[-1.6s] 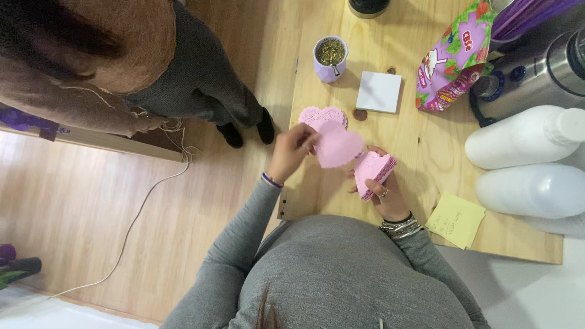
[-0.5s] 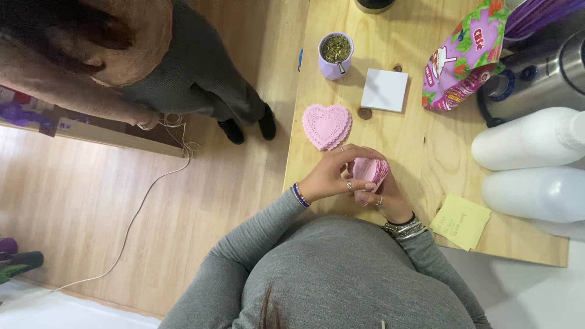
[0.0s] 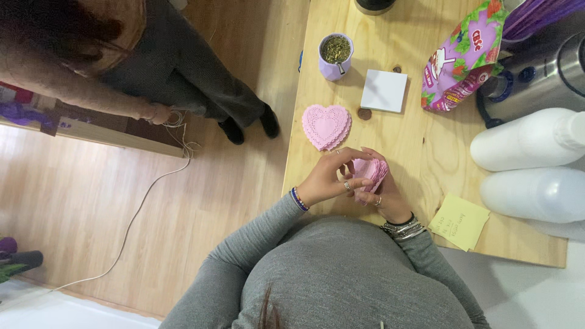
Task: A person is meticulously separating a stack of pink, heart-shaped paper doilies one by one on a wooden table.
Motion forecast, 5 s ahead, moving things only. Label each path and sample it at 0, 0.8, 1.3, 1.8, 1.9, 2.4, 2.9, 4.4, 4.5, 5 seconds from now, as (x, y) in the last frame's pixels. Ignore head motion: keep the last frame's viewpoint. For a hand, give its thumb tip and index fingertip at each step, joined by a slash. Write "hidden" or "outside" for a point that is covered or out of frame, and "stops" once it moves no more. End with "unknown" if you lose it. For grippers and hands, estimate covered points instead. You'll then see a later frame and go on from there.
pink heart paper doily: hidden hidden hidden (361, 172) (357, 170) (337, 141) (326, 126) hidden hidden hidden
pink heart paper doily: hidden hidden hidden hidden hidden (334, 183) (334, 183) (330, 128) (333, 126) (336, 120)
left hand: (369, 185)/(368, 158) (371, 187)/(364, 169) (370, 185)/(366, 169) (351, 168)/(346, 161) (346, 166)/(342, 154) (320, 129)/(314, 120) (310, 127)/(302, 119) (339, 118)/(329, 92) (344, 131)/(324, 101) (346, 139)/(330, 111)
right hand: (354, 195)/(366, 148) (353, 198)/(363, 150) (349, 201)/(361, 150) (357, 188)/(369, 148) (359, 187)/(371, 147) (364, 184)/(373, 145) stops

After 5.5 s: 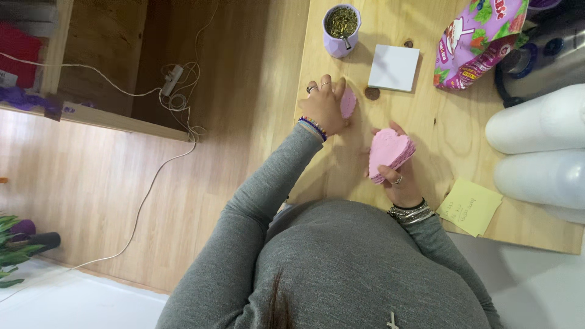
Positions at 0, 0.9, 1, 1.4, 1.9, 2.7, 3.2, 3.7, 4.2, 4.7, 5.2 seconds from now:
pink heart paper doily: (342, 101) (330, 108) (330, 108) (330, 108) hidden hidden hidden hidden hidden hidden hidden
pink heart paper doily: hidden hidden hidden (367, 148) (329, 108) (329, 104) (329, 104) hidden hidden hidden hidden
pink heart paper doily: hidden hidden hidden hidden hidden hidden (358, 147) (329, 106) stops
left hand: (349, 124)/(343, 82) (386, 173)/(394, 137) (386, 169)/(393, 135) (361, 142)/(359, 136) (309, 104)/(299, 93) (384, 168)/(390, 138) (350, 136)/(349, 119) (315, 94)/(305, 84) (390, 173)/(395, 136) (386, 170)/(391, 138) (380, 155)/(383, 141)
right hand: (379, 170)/(390, 125) (361, 181)/(382, 130) (362, 180)/(384, 131) (376, 168)/(386, 127) (380, 166)/(384, 126) (361, 183)/(377, 133) (371, 173)/(383, 128) (371, 175)/(379, 128) (365, 180)/(378, 132) (363, 185)/(375, 139) (363, 178)/(376, 144)

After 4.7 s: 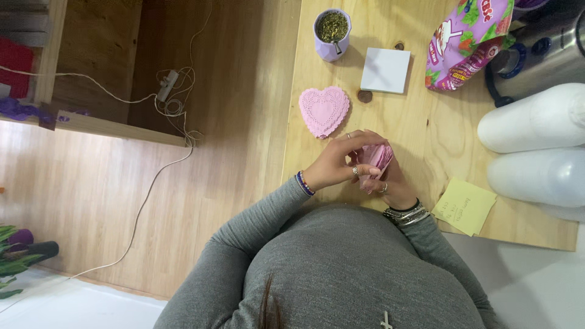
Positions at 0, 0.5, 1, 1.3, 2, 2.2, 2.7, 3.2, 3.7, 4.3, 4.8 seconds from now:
pink heart paper doily: hidden hidden (334, 112) (324, 111) (322, 109) (322, 109) (322, 109) (322, 109) hidden hidden hidden
pink heart paper doily: hidden hidden hidden hidden hidden hidden (367, 157) (352, 150) (328, 111) stops
left hand: (381, 172)/(385, 140) (375, 158)/(377, 143) (316, 107)/(314, 107) (315, 103)/(303, 92) (380, 172)/(385, 142) (377, 166)/(381, 140) (368, 160)/(364, 153) (342, 139)/(341, 134) (305, 104)/(297, 96) (364, 172)/(360, 159) (339, 149)/(337, 144)
right hand: (359, 187)/(370, 141) (359, 180)/(371, 146) (379, 166)/(378, 129) (371, 174)/(375, 130) (359, 182)/(371, 138) (358, 185)/(367, 141) (361, 181)/(368, 132) (366, 177)/(373, 131) (368, 177)/(370, 131) (355, 186)/(367, 135) (359, 182)/(364, 135)

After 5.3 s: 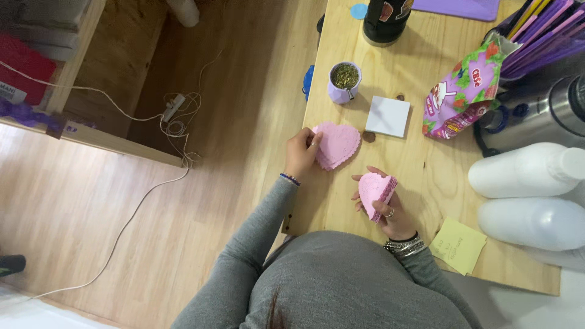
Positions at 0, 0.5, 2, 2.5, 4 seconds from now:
left hand: (321, 134)/(315, 140) (357, 180)/(353, 163) (362, 189)/(356, 179) (374, 206)/(370, 197) (327, 142)/(321, 144)
right hand: (372, 205)/(370, 168) (365, 212)/(370, 168) (361, 210)/(382, 167) (358, 220)/(373, 171) (372, 200)/(384, 168)

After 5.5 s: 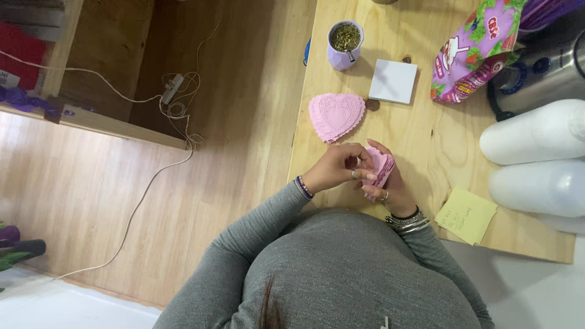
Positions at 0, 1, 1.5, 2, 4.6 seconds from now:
pink heart paper doily: hidden (371, 165) (338, 117) (336, 115) hidden
left hand: (375, 179)/(372, 166) (364, 163)/(364, 160) (325, 112)/(317, 107) (374, 173)/(367, 152) (356, 155)/(342, 142)
right hand: (360, 192)/(369, 142) (367, 186)/(374, 141) (369, 180)/(380, 139) (363, 187)/(377, 139) (380, 174)/(386, 139)

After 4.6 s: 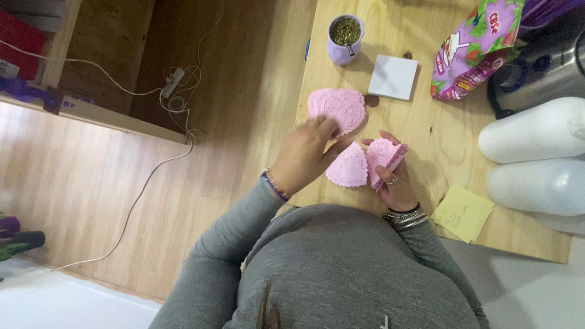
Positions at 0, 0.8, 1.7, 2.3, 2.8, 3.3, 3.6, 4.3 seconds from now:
pink heart paper doily: (347, 167) (340, 112) (337, 108) (337, 108) hidden hidden hidden hidden
pink heart paper doily: hidden hidden hidden (366, 156) (337, 111) stops
left hand: (353, 147)/(339, 134) (330, 107)/(330, 88) (380, 175)/(387, 142) (361, 152)/(359, 149) (327, 106)/(314, 102) (384, 175)/(389, 142) (382, 172)/(387, 144) (367, 154)/(367, 145)
right hand: (377, 168)/(385, 134) (379, 166)/(381, 130) (360, 180)/(373, 138) (366, 177)/(375, 134) (374, 171)/(380, 133) (361, 177)/(366, 142) (363, 182)/(373, 140) (367, 182)/(373, 135)

